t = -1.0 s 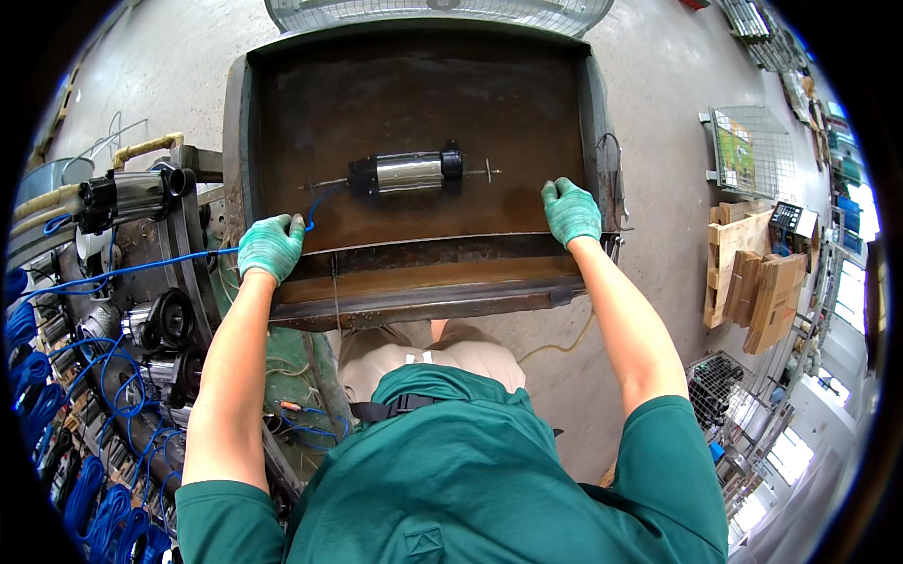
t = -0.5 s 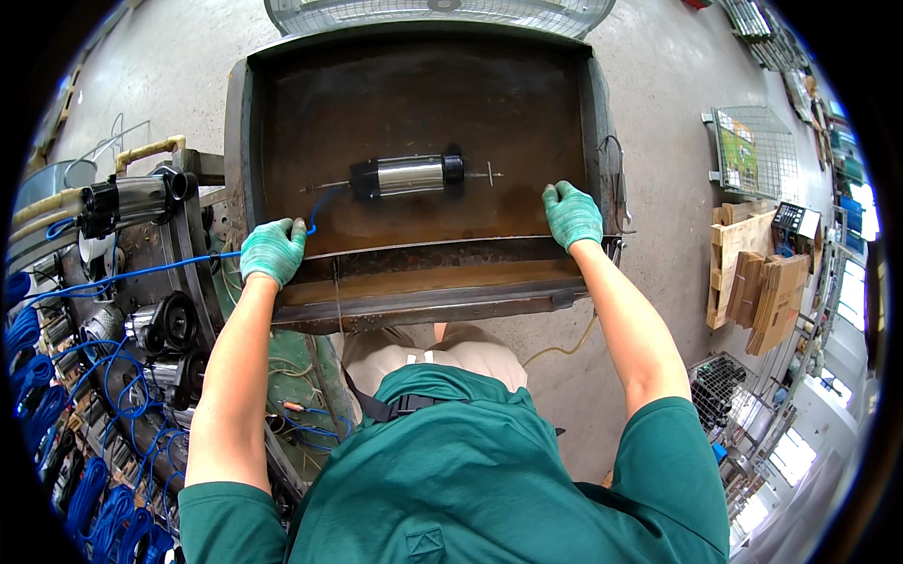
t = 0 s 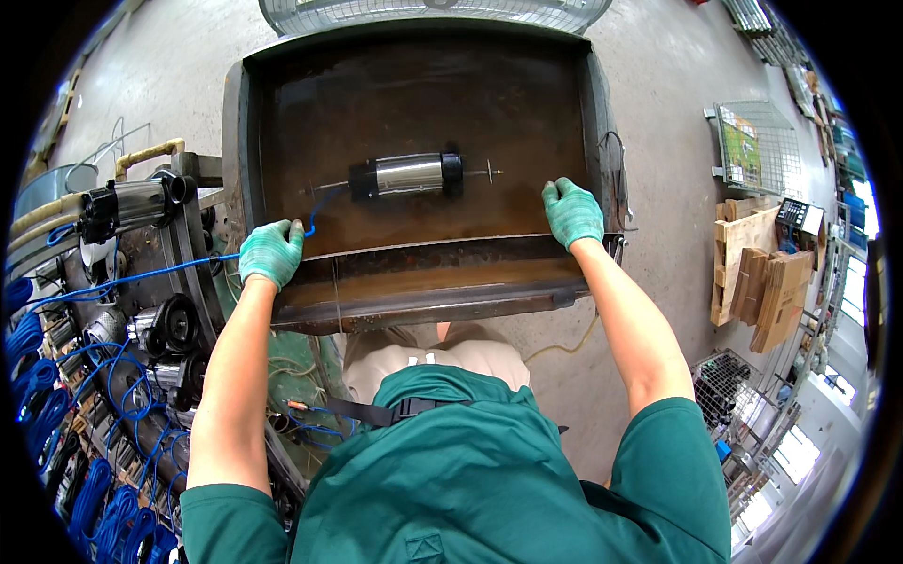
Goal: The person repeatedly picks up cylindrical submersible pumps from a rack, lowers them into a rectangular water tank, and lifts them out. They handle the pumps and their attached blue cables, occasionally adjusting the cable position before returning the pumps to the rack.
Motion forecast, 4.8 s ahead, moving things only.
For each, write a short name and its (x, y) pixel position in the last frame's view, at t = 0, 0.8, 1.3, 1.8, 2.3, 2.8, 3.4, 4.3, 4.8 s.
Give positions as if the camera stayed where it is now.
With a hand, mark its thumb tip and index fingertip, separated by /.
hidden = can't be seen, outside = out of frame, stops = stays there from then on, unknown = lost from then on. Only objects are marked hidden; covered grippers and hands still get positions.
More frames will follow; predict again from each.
steel and black submersible pump with blue cable: (406, 175) (406, 175) (406, 175) (406, 175) (406, 175) (406, 175) (406, 175) (429, 170) (419, 186)

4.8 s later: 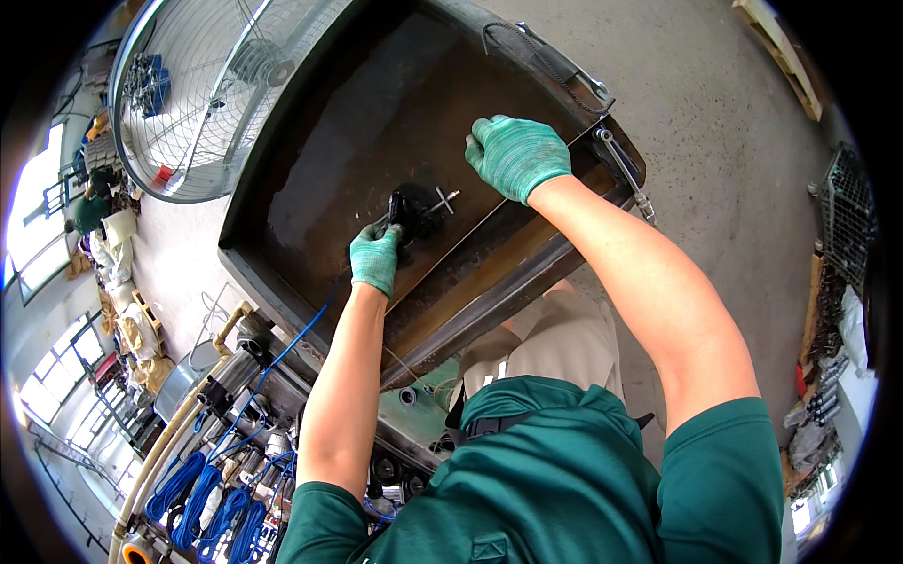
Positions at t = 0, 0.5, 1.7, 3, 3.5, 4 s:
steel and black submersible pump with blue cable: (405, 219) (401, 226) (370, 242) (361, 226) (359, 225) (359, 237)
left hand: (398, 224)/(398, 222) (393, 237)/(388, 242) (367, 261)/(363, 265) (340, 209)/(332, 212) (334, 208)/(325, 212) (341, 255)/(322, 255)

